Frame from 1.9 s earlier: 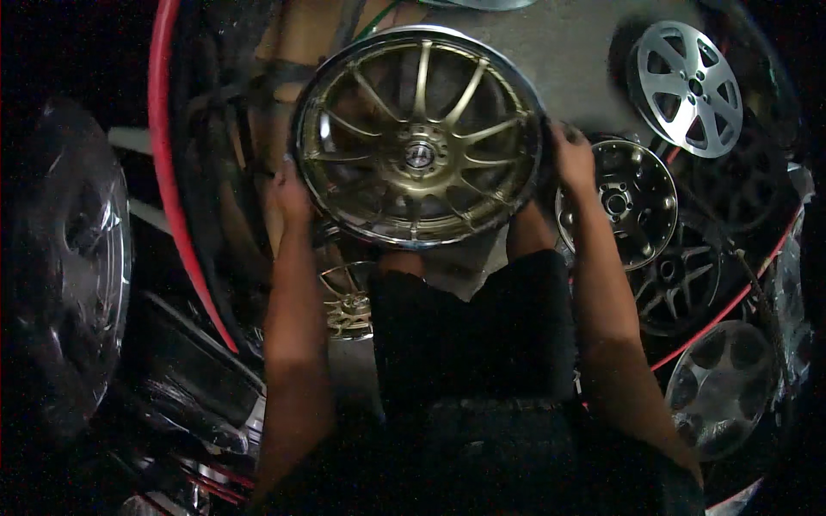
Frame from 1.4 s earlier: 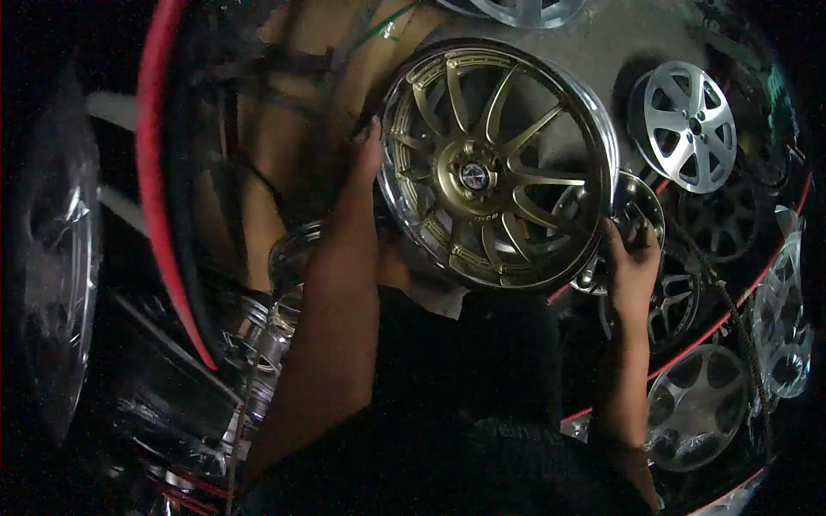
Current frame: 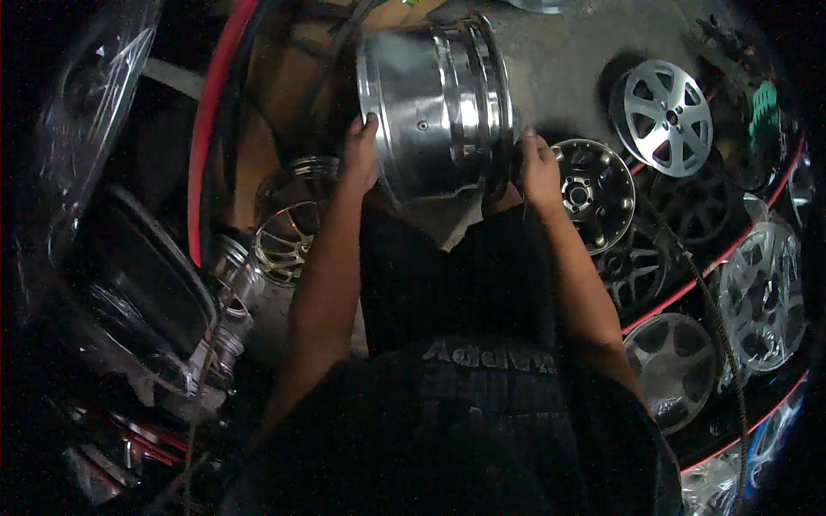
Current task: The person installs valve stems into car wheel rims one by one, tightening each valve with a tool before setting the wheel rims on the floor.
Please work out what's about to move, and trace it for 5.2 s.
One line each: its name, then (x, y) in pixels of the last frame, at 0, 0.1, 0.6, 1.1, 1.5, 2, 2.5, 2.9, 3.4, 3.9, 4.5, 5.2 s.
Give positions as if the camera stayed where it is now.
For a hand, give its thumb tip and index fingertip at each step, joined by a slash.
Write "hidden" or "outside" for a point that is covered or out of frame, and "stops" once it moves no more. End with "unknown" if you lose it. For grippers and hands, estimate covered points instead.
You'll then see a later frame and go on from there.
gold-spoked chrome wheel rim: (435, 114) (436, 109) (439, 100) (436, 96) stops
small metal valve wrench: (528, 137) (540, 128) (470, 107) (454, 85) (442, 108) (432, 129) (435, 122) (450, 91) (423, 84) (444, 86) (433, 125) (446, 102)
left hand: (373, 115)/(378, 109) (374, 111)/(382, 110) (387, 108)/(388, 121) (392, 109)/(390, 127) (386, 106)/(386, 123) (387, 108)/(384, 123) (383, 107)/(384, 118) (386, 109)/(386, 122) (389, 110)/(386, 126) (388, 110)/(386, 120) (380, 109)/(380, 123) (385, 111)/(384, 127)
right hand: (523, 133)/(520, 141) (532, 124)/(528, 130) (447, 115)/(442, 106) (444, 109)/(434, 105) (436, 121)/(422, 112) (417, 120)/(417, 117) (423, 125)/(421, 117) (437, 109)/(426, 101) (429, 106)/(413, 101) (436, 108)/(429, 105) (420, 128)/(418, 123) (426, 112)/(417, 105)

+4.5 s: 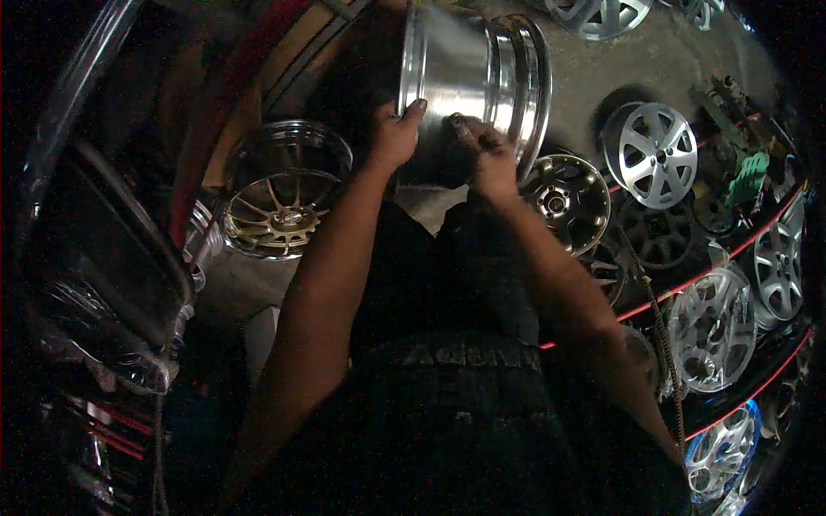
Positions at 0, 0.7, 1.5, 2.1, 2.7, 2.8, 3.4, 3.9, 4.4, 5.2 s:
small metal valve wrench: (475, 137) (500, 120) (479, 127) (466, 137) (498, 95) (500, 103) (477, 131) (459, 138) (498, 129) (497, 99)
right hand: (461, 136)/(457, 129) (477, 124)/(468, 112) (470, 133)/(464, 122) (465, 129)/(463, 124) (482, 116)/(473, 107) (476, 121)/(470, 115) (466, 135)/(459, 125) (456, 127)/(454, 123) (479, 131)/(473, 119) (475, 118)/(471, 110)

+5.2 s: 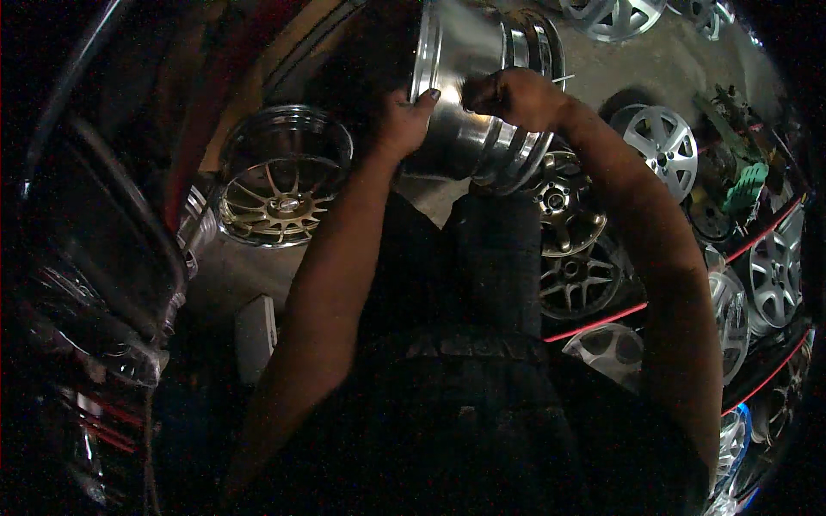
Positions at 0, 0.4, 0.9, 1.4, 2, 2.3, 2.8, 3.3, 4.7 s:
small metal valve wrench: (508, 92) (511, 103) (494, 120) (482, 130) (469, 127) (489, 123) (495, 108) (492, 119) (466, 128)
left hand: (431, 97)/(402, 97) (437, 96)/(411, 98) (433, 94)/(424, 107) (432, 96)/(421, 103) (433, 92)/(421, 97) (443, 93)/(421, 94) (441, 94)/(428, 101) (435, 92)/(428, 105) (428, 103)/(414, 98)
right hand: (486, 109)/(481, 101) (487, 119)/(476, 107) (488, 126)/(479, 114) (472, 122)/(469, 114) (468, 118)/(462, 113) (492, 122)/(487, 113) (489, 118)/(477, 105) (482, 124)/(476, 113) (465, 116)/(460, 114)

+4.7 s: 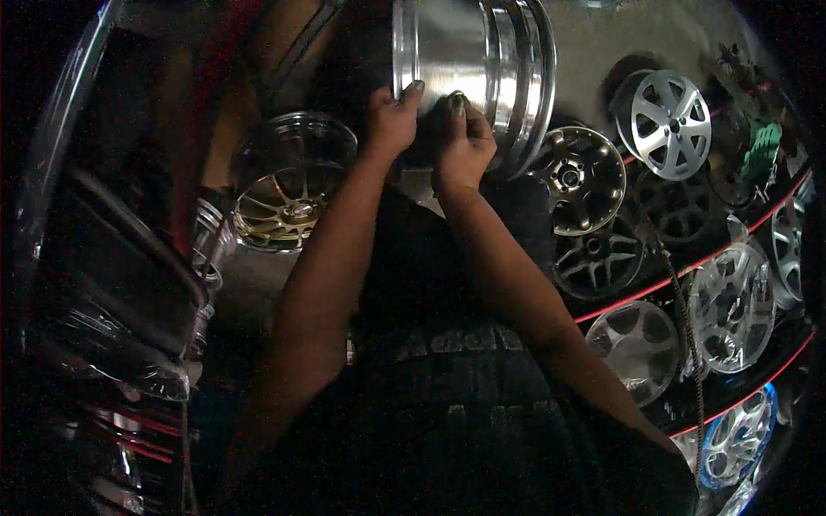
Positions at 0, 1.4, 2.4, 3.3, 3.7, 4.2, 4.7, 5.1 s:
gold-spoked chrome wheel rim: (472, 81) (494, 77) (519, 86) (451, 67) (442, 54) (437, 51) (457, 50) (457, 50)
small metal valve wrench: (460, 117) (492, 153) (521, 181) (567, 108) (555, 43) (576, 101) (567, 216) (566, 265)
left hand: (420, 95)/(406, 92) (434, 93)/(423, 98) (391, 62)/(413, 70) (324, 83)/(325, 84) (305, 93)/(317, 84) (325, 86)/(301, 86) (439, 220)/(435, 200) (475, 160)/(463, 133)
right hand: (456, 105)/(451, 103) (479, 169)/(493, 156) (509, 179)/(522, 171) (555, 114)/(567, 107) (543, 49)/(554, 39) (580, 100)/(574, 98) (569, 214)/(562, 211) (569, 263)/(564, 258)

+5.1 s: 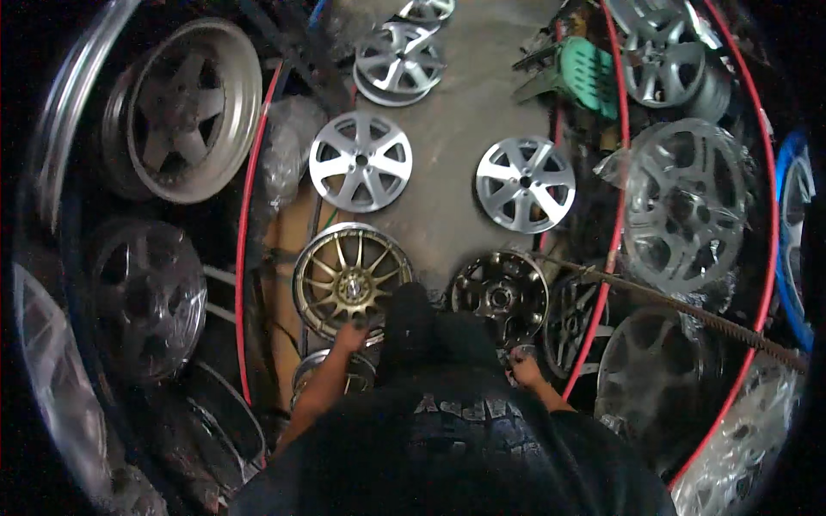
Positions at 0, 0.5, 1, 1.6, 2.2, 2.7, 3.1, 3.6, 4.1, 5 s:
small metal valve wrench: (514, 359) (534, 289) (527, 107) hidden hidden hidden outside outside outside outside
left hand: (370, 331)/(363, 322) (383, 291)/(378, 286) (333, 181)/(331, 181) (422, 53)/(416, 57) (435, 10)/(429, 17) outside outside outside outside outside
right hand: (510, 356)/(511, 356) (531, 288)/(534, 290) (526, 109)/(522, 109) (572, 98)/(570, 99) (550, 14)/(551, 16) outside/(560, 1) outside outside outside outside

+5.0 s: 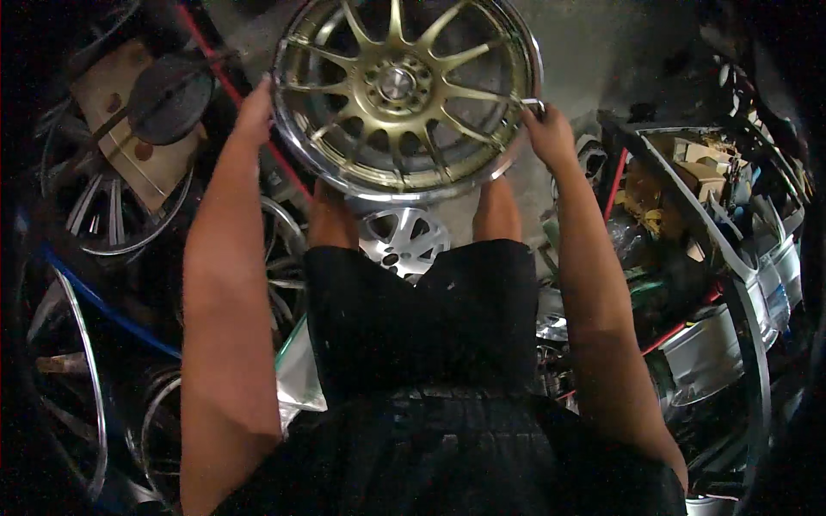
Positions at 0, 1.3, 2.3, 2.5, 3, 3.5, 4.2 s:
gold-spoked chrome wheel rim: (405, 90) (425, 103) (379, 95) (363, 100) (360, 97) (358, 101) (352, 97)
small metal valve wrench: (532, 104) (582, 152) (387, 91) (373, 89) (369, 75) (379, 87) (353, 145)
left hand: (268, 75)/(277, 88) (374, 175)/(361, 166) (314, 110)/(328, 118) (308, 111)/(329, 132) (307, 110)/(321, 128) (303, 116)/(321, 130) (300, 111)/(310, 121)
right hand: (526, 110)/(538, 110) (589, 156)/(568, 160) (359, 101)/(364, 88) (356, 101)/(357, 90) (356, 94)/(357, 85) (359, 107)/(365, 97) (347, 148)/(350, 145)

